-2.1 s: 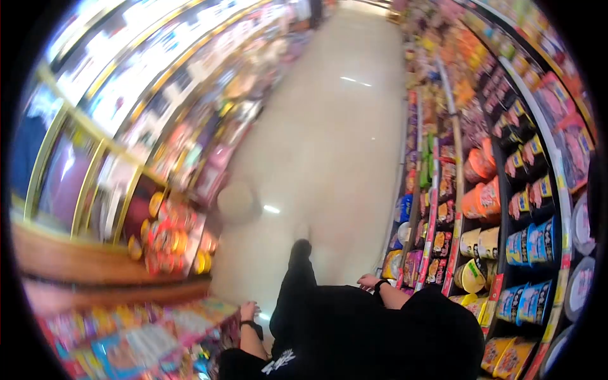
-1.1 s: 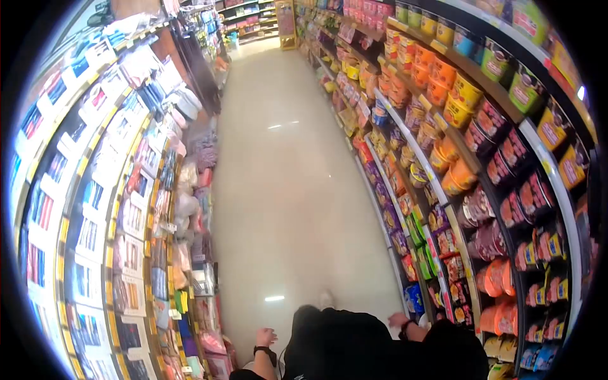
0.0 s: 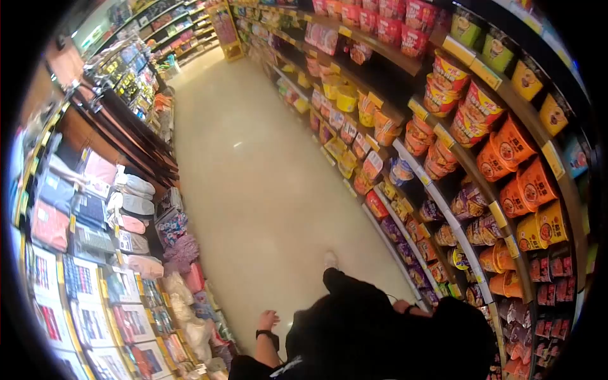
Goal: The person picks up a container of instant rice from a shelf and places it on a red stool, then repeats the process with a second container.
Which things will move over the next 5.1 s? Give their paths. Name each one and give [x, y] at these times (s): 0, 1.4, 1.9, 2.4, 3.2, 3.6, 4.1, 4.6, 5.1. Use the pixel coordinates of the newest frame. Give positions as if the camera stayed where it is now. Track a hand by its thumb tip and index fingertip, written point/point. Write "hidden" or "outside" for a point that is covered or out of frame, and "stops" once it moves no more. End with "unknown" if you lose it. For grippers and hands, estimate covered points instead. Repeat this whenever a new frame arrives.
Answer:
red instant rice container: [359, 52] [359, 52] hidden hidden [352, 123] [378, 200] [454, 314] outside outside
left hand: [273, 312]/[276, 312] [303, 80]/[304, 81] [350, 59]/[353, 57] [354, 61]/[356, 61] [351, 105]/[361, 112] [389, 177]/[395, 180] [466, 290]/[470, 290] outside outside
right hand: [388, 308]/[390, 304] [358, 90]/[357, 90] [373, 62]/[376, 61] [375, 77]/[379, 77] [336, 136]/[332, 137] [349, 219]/[347, 220] [419, 329]/[416, 325] outside outside

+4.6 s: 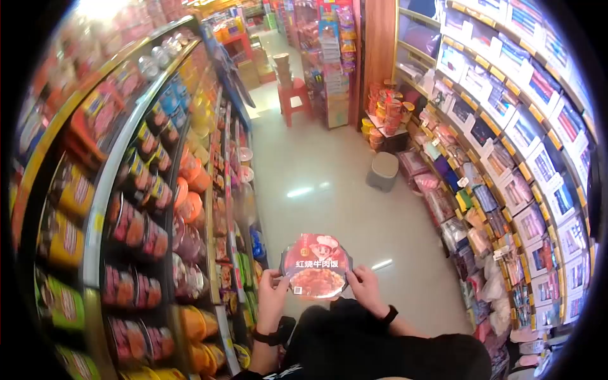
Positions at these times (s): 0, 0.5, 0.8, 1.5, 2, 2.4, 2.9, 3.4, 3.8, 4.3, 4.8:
red instant rice container: [316, 267] [281, 150] [277, 100] [271, 59] [258, 51] [269, 42] [275, 45] [272, 46] [270, 42] [265, 39] [253, 49]
left hand: [287, 276]/[282, 271] [263, 166]/[261, 166] [262, 114]/[260, 115] [261, 70]/[259, 72] [253, 58]/[251, 61] [262, 45]/[263, 48] [267, 48]/[268, 49] [268, 45]/[269, 46] [267, 43]/[269, 45] [262, 44]/[261, 45] [251, 57]/[247, 61]
right hand: [349, 270]/[352, 275] [307, 155]/[311, 160] [297, 107]/[300, 111] [282, 60]/[284, 63] [270, 52]/[272, 54] [280, 44]/[281, 46] [284, 47]/[286, 48] [282, 47]/[284, 48] [277, 42]/[279, 42] [271, 40]/[273, 39] [258, 49]/[256, 50]

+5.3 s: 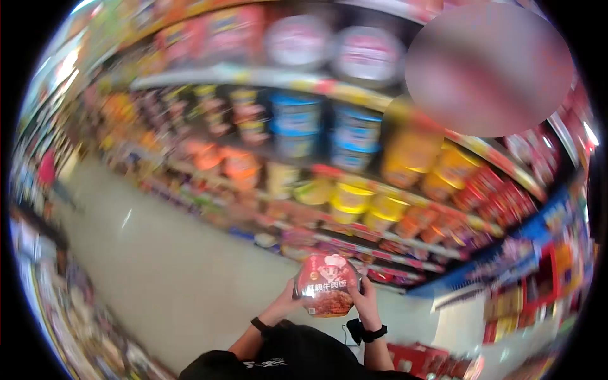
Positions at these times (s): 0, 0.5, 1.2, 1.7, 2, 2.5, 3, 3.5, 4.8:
red instant rice container: [328, 285] [178, 248] [148, 194] [158, 212] [164, 250] [196, 329] [284, 346] [388, 365] [490, 375]
left hand: [313, 299]/[305, 274] [173, 263]/[167, 256] [140, 204]/[140, 198] [149, 206]/[157, 199] [157, 238]/[167, 233] [190, 311]/[204, 309] [280, 327]/[292, 323] [391, 350]/[396, 346] [497, 364]/[495, 362]
right hand: [349, 286]/[351, 277] [192, 239]/[189, 230] [157, 188]/[161, 183] [161, 222]/[172, 220] [162, 267]/[175, 271] [194, 348]/[211, 355] [278, 367]/[292, 369] outside outside

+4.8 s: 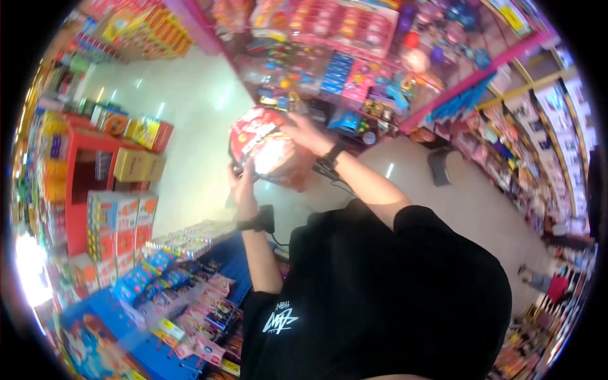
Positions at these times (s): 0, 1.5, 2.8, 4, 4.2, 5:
red instant rice container: [263, 142] [264, 141] [325, 198] [481, 343] [494, 336] [533, 308]
left hand: [249, 161]/[241, 158] [247, 162]/[251, 160] [311, 228]/[310, 222] [488, 338]/[484, 336] [502, 330]/[499, 328] [535, 302]/[533, 302]
right hand: [282, 127]/[284, 117] [284, 126]/[281, 114] [355, 187]/[342, 168] [473, 346]/[469, 348] [487, 342]/[483, 343] [527, 317]/[527, 317]

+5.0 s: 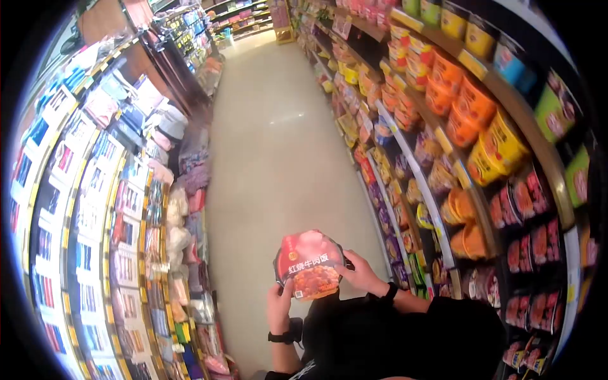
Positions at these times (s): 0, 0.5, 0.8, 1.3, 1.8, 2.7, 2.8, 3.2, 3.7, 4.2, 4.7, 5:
red instant rice container: [310, 264] [312, 140] [308, 95] [324, 52] [353, 35] [368, 41] [365, 39] [365, 41] [364, 41] [364, 41] hidden hidden
left hand: [294, 287]/[298, 288] [292, 142]/[291, 149] [293, 95]/[294, 98] [311, 50]/[312, 47] [345, 34]/[347, 32] [368, 43]/[372, 40] [364, 41]/[368, 38] [358, 36]/[363, 35] [352, 35]/[356, 36] [332, 79]/[334, 83] [351, 147]/[349, 145] [365, 219]/[366, 221]
right hand: [343, 274]/[342, 261] [330, 145]/[332, 142] [323, 96]/[326, 94] [334, 58]/[339, 56] [361, 43]/[365, 42] [373, 45]/[380, 43] [372, 44]/[379, 41] [379, 51]/[385, 50] [358, 39]/[362, 37] [271, 125]/[274, 132] [281, 174]/[276, 177] [256, 218]/[252, 213]

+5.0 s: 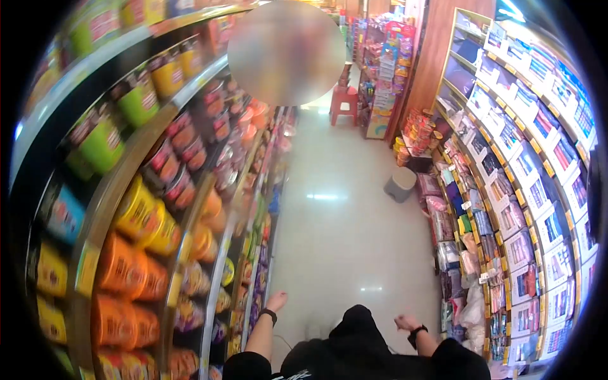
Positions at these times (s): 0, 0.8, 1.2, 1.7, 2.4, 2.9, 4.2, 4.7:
orange instant rice container: [344, 62] [344, 62] [344, 62] [344, 62] [344, 62] [344, 62] [320, 65] [328, 103]
left hand: [284, 297]/[284, 296] [290, 218]/[291, 222] [299, 158]/[299, 163] [306, 121]/[306, 125] [303, 105]/[303, 108] [322, 69]/[322, 72] [323, 70]/[322, 74] [337, 106]/[339, 111]
right hand: [394, 321]/[398, 327] [378, 179]/[380, 185] [373, 147]/[374, 151] [367, 124]/[368, 128] [343, 79]/[344, 81] [352, 63]/[353, 64] [322, 62]/[322, 60] [318, 99]/[315, 100]

